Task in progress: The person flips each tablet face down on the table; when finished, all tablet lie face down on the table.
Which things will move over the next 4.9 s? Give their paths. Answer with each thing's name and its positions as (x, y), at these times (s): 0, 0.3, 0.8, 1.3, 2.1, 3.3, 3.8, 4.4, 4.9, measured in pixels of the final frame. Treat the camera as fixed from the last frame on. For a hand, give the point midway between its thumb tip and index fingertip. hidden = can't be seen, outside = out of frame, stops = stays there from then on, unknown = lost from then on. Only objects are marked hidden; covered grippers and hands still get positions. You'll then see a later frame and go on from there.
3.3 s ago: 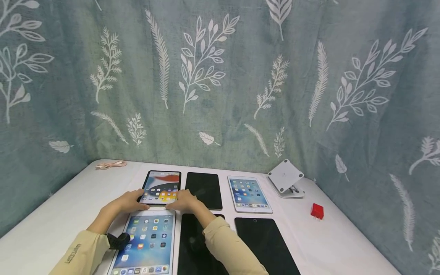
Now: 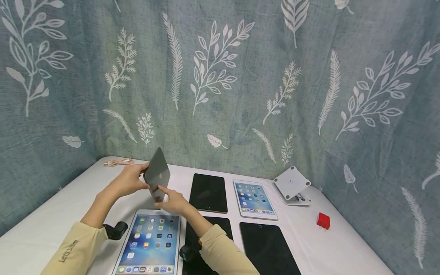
gray tablet with thin black bezel: (157, 175) (155, 176) (158, 180) (163, 186) stops
left hand: (159, 174) (155, 183) (153, 190) (154, 198) (159, 198) (202, 207) (201, 206) (201, 207) (205, 199)
right hand: (164, 192) (166, 195) (171, 197) (177, 201) (178, 201) (227, 199) (228, 206) (229, 196) (230, 190)

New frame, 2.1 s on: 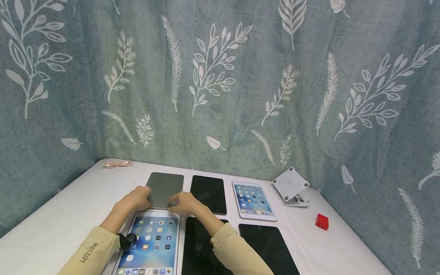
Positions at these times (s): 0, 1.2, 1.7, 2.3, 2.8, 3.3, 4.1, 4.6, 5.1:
small space-gray tablet with black front: (208, 194) (208, 194) (208, 194) (208, 191) (208, 187) (212, 183) (211, 183) (206, 183) (200, 181)
left hand: (158, 200) (201, 208) (200, 207) (200, 208) (204, 201) (211, 200) (215, 193) (211, 181) (203, 180)
right hand: (177, 203) (227, 200) (227, 207) (228, 198) (229, 191) (229, 182) (222, 181) (212, 191) (208, 201)

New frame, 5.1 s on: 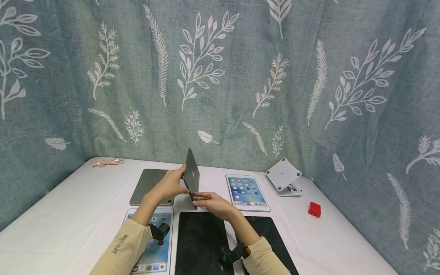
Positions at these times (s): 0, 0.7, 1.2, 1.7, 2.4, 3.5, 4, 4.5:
small space-gray tablet with black front: (191, 176) (189, 178) (195, 184) (197, 186) (198, 189) stops
left hand: (194, 175) (188, 181) (191, 195) (191, 199) (191, 193) (198, 196) (226, 200) (241, 207)
right hand: (200, 196) (200, 198) (208, 201) (212, 202) (214, 201) (217, 196) (238, 193) (258, 196)

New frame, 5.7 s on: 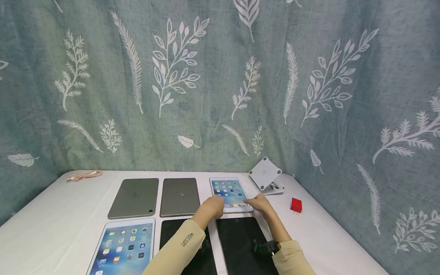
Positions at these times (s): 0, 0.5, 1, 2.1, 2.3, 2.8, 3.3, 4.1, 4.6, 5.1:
small gold tablet with white front: (230, 193) (231, 188) (233, 184) (230, 187) (227, 188) (225, 190) (220, 188) (228, 193) stops
left hand: (224, 208) (225, 208) (232, 209) (240, 192) (236, 189) (231, 182) (223, 194) (227, 206) (226, 209) (222, 206)
right hand: (253, 200) (256, 190) (253, 179) (240, 178) (237, 183) (234, 192) (231, 198) (240, 206) (241, 208) (239, 199)

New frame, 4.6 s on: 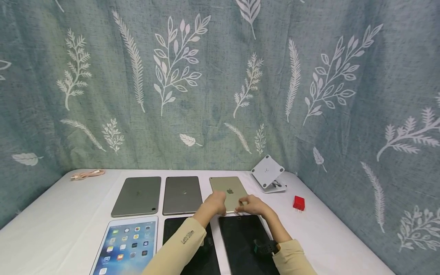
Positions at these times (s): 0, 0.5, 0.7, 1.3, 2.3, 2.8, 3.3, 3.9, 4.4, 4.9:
large gold tablet with white front: (126, 249) (126, 249) (126, 249) (126, 249) (126, 249) (126, 250) (126, 248) (129, 242) (137, 239) (139, 237)
left hand: (228, 207) (224, 205) (216, 202) (175, 209) unknown
right hand: (244, 207) (242, 197) (237, 196) (205, 199) (161, 227) (153, 235) (160, 222) (161, 203) (162, 197) (156, 198)

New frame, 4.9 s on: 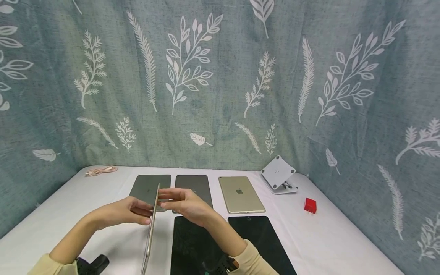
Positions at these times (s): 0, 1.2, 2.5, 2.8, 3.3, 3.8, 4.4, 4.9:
large gold tablet with white front: (151, 234) (130, 237) (137, 249) stops
left hand: (161, 211) (136, 195) (130, 224) (132, 228) (129, 224) unknown
right hand: (168, 196) (150, 227) (166, 232) (166, 233) (165, 234) (169, 224) (204, 211) (217, 217)

